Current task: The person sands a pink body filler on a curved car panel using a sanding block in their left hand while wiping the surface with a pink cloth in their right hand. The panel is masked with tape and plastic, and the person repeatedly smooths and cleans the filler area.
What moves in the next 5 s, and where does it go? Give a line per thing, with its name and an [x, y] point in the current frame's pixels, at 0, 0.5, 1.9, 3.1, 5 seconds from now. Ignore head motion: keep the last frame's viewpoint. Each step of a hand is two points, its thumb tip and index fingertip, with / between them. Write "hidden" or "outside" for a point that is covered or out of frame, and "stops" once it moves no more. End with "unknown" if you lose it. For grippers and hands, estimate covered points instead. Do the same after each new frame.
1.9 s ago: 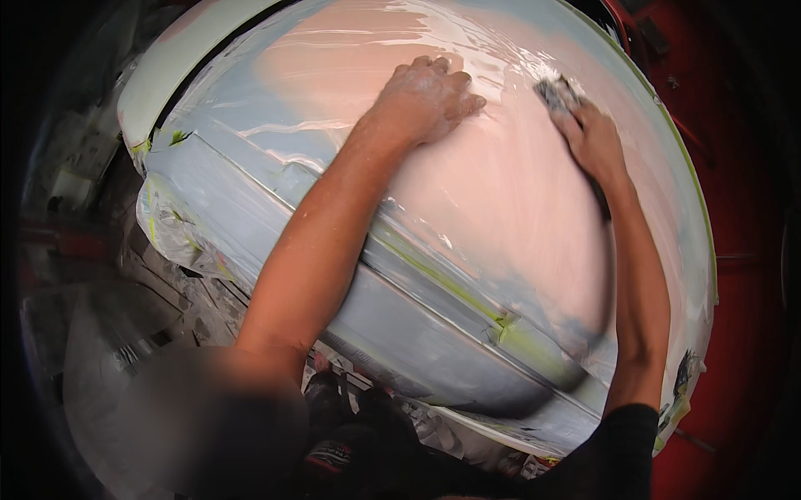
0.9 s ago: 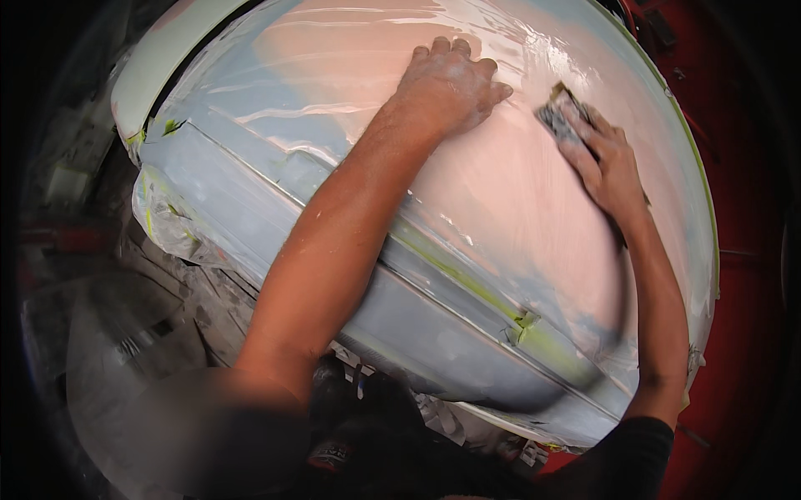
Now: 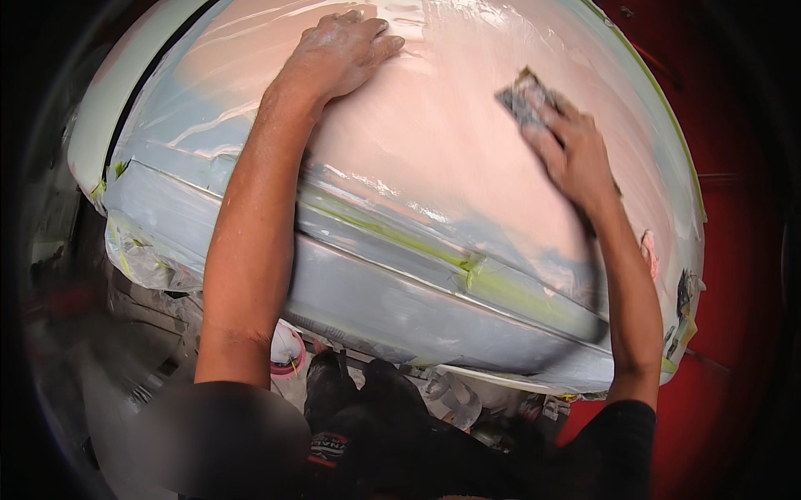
sanding block wrapped in sandpaper: [552, 132] [573, 75] [574, 138] [564, 106] [509, 174]
left hand: [392, 38]/[375, 23] [417, 42]/[394, 23] [392, 47]/[370, 28] [399, 47]/[381, 29] [380, 12]/[362, 20]
right hand: [531, 131]/[530, 99] [551, 57]/[562, 56] [556, 130]/[561, 103] [545, 93]/[546, 70] [493, 198]/[478, 157]

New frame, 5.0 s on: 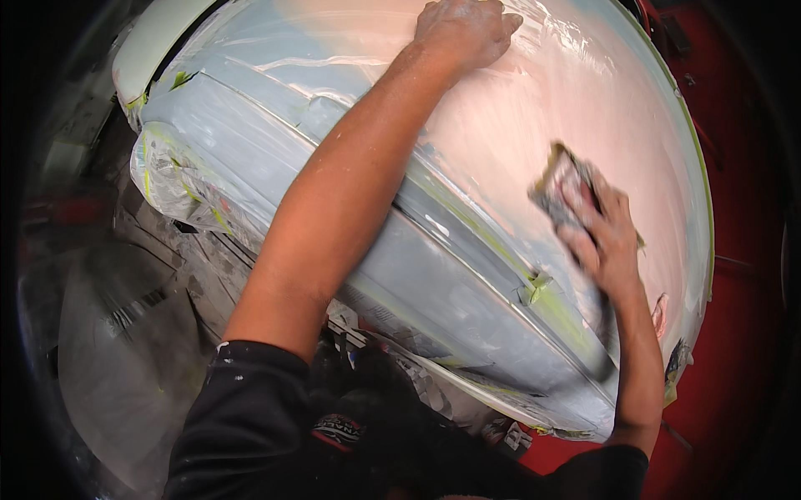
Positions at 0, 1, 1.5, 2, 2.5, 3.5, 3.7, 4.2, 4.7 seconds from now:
sanding block wrapped in sandpaper: [583, 212] [607, 96] [614, 79] [610, 217] [681, 293] stops
left hand: [514, 25]/[490, 24] [543, 46]/[517, 37] [535, 56]/[510, 42] [526, 38]/[506, 20] [550, 125]/[541, 59] [551, 22]/outside [549, 19]/outside [646, 200]/[643, 149] [598, 308]/[632, 269]
right hand: [562, 229]/[563, 190] [588, 82]/[596, 69] [598, 57]/[608, 57] [584, 215]/[591, 182] [688, 273]/[704, 266] [696, 282]/[712, 277] [695, 285]/[711, 279] [695, 283]/[709, 277] [695, 277]/[710, 271]

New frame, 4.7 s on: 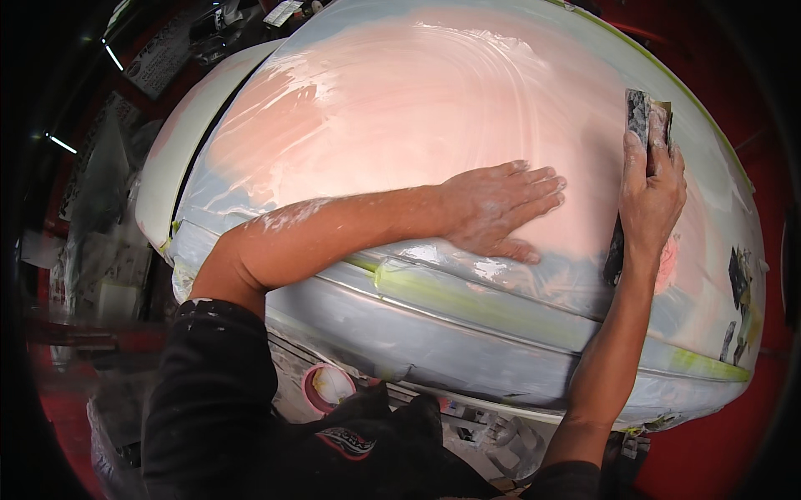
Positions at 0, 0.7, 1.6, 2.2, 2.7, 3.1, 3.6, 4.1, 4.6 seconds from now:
sanding block wrapped in sandpaper: [642, 169] [640, 170] [576, 163] [537, 238] [489, 184] [499, 136] [521, 129] [528, 105] [529, 96]
left hand: [532, 259]/[556, 194] [414, 226]/[434, 154] [368, 191]/[361, 135] [392, 127]/[386, 127] [371, 122]/[362, 121] [368, 126]/[360, 114] [383, 130]/[377, 118] [395, 128]/[387, 122] [405, 137]/[397, 126]
right hand: [633, 138]/[649, 117] [633, 137]/[651, 115] [557, 156]/[559, 121] [525, 260]/[509, 227] [466, 203]/[453, 167] [450, 139]/[461, 113] [477, 129]/[484, 105] [501, 102]/[506, 82] [503, 91]/[509, 71]

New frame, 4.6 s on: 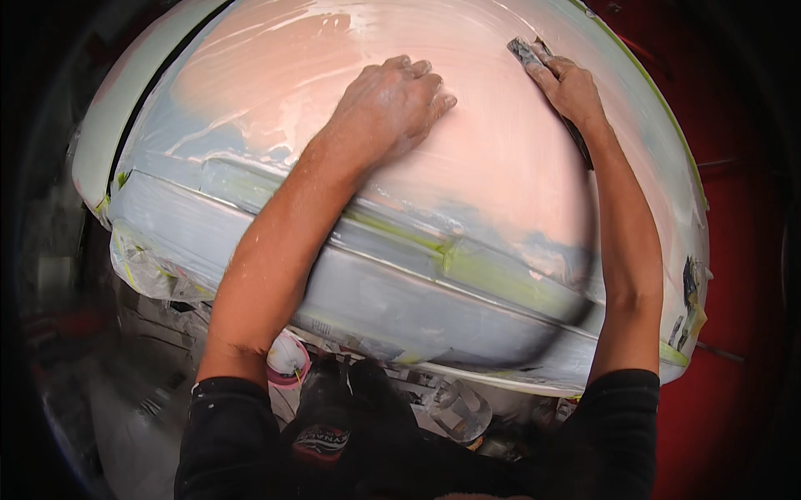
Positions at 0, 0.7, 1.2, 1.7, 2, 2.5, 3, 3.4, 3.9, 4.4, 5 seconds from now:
sanding block wrapped in sandpaper: [553, 87] [529, 97] [518, 55] [526, 56] [495, 101] [453, 104] [445, 98] [430, 149] [475, 158] [507, 149] [488, 166]
pink cloth: [646, 246] [646, 246] [646, 246] [646, 246] [646, 246] [646, 246] [635, 233] stops
left hand: [446, 99]/[429, 85] [422, 96]/[406, 91] [434, 100]/[423, 98] [441, 88]/[427, 83] [418, 75]/[403, 71] [421, 51]/[398, 56] [510, 91]/[466, 36] [447, 184]/[477, 151] [493, 205]/[516, 181] [537, 191]/[559, 167] [501, 211]/[529, 187]
right hand: [532, 76]/[537, 58] [508, 88]/[508, 65] [497, 35]/[509, 37] [504, 41]/[515, 36] [448, 93]/[463, 69] [430, 110]/[465, 103] [619, 211]/[635, 203] [614, 207]/[625, 205] stops

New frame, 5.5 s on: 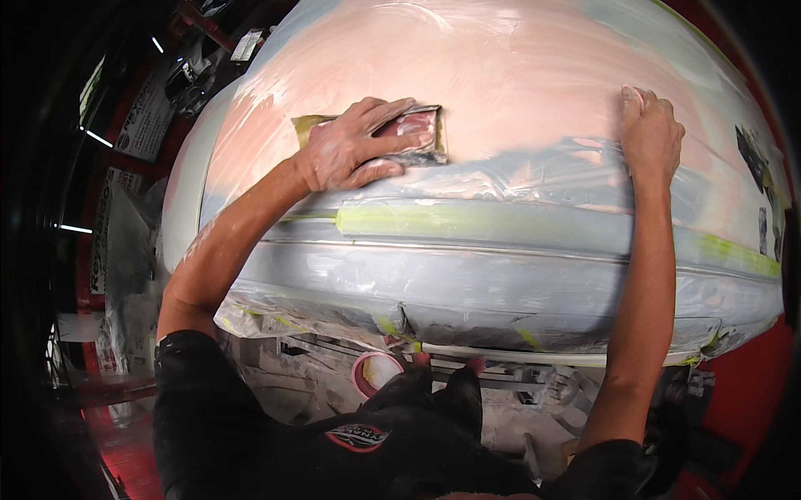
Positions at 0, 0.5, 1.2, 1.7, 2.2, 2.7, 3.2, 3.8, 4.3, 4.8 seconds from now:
sanding block wrapped in sandpaper: [373, 137] [373, 151] [431, 65] [439, 71] [457, 68] [465, 68] [458, 52] [447, 40] [440, 46] [418, 49]
pink cloth: [637, 104] [630, 102] [617, 99] [617, 97] [610, 92] [609, 92] [609, 90] [617, 93] [622, 98] [621, 101]
left hand: [415, 161]/[434, 130] [403, 190]/[426, 155] [487, 75]/[492, 48] [495, 83]/[501, 51] [516, 86]/[522, 56] [526, 85]/[529, 54] [518, 68]/[520, 41] [501, 44]/[497, 23] [494, 52]/[491, 27] [473, 50]/[467, 26]
right hand: [624, 91]/[634, 93] [623, 89]/[634, 90] [610, 83]/[621, 86] [610, 86]/[620, 88] [600, 82]/[611, 82] [597, 80]/[608, 79] [596, 80]/[608, 78] [604, 88]/[614, 87] [610, 92]/[617, 90] [609, 94]/[615, 92]

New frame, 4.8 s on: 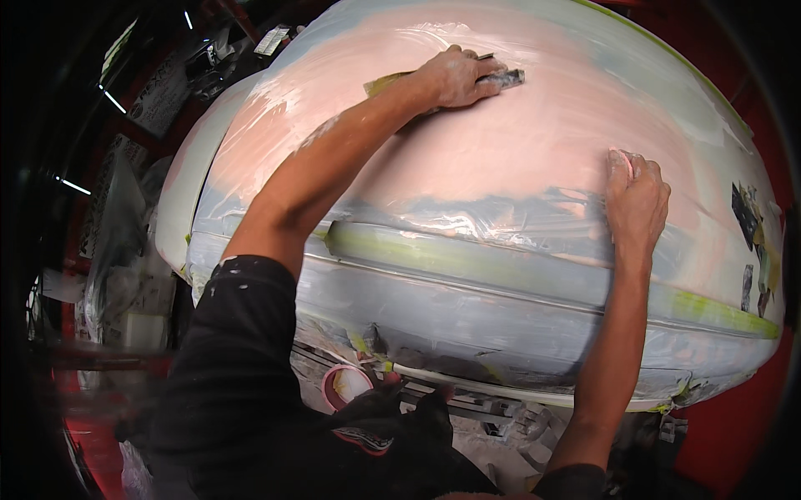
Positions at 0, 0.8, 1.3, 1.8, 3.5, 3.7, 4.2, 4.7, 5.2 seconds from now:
sanding block wrapped in sandpaper: [448, 81] [421, 101] [417, 121] [433, 106] [423, 49] [427, 97] [402, 68] [367, 72] [353, 90]
pink cloth: [625, 166] [611, 165] [616, 170] [626, 177] [605, 166] [630, 176] [628, 172] [624, 164] [624, 165]
left hand: [499, 93]/[499, 67] [466, 111]/[473, 81] [460, 129]/[470, 99] [475, 120]/[484, 91] [473, 54]/[472, 35] [472, 113]/[478, 83] [442, 72]/[442, 51] [414, 67]/[408, 44] [395, 92]/[399, 63]
right hand: [616, 156]/[624, 155] [603, 156]/[609, 154] [608, 162]/[614, 159] [619, 169]/[624, 167] [601, 161]/[604, 156] [622, 169]/[626, 165] [616, 165]/[621, 163] [615, 157]/[617, 152] [607, 155]/[614, 151]

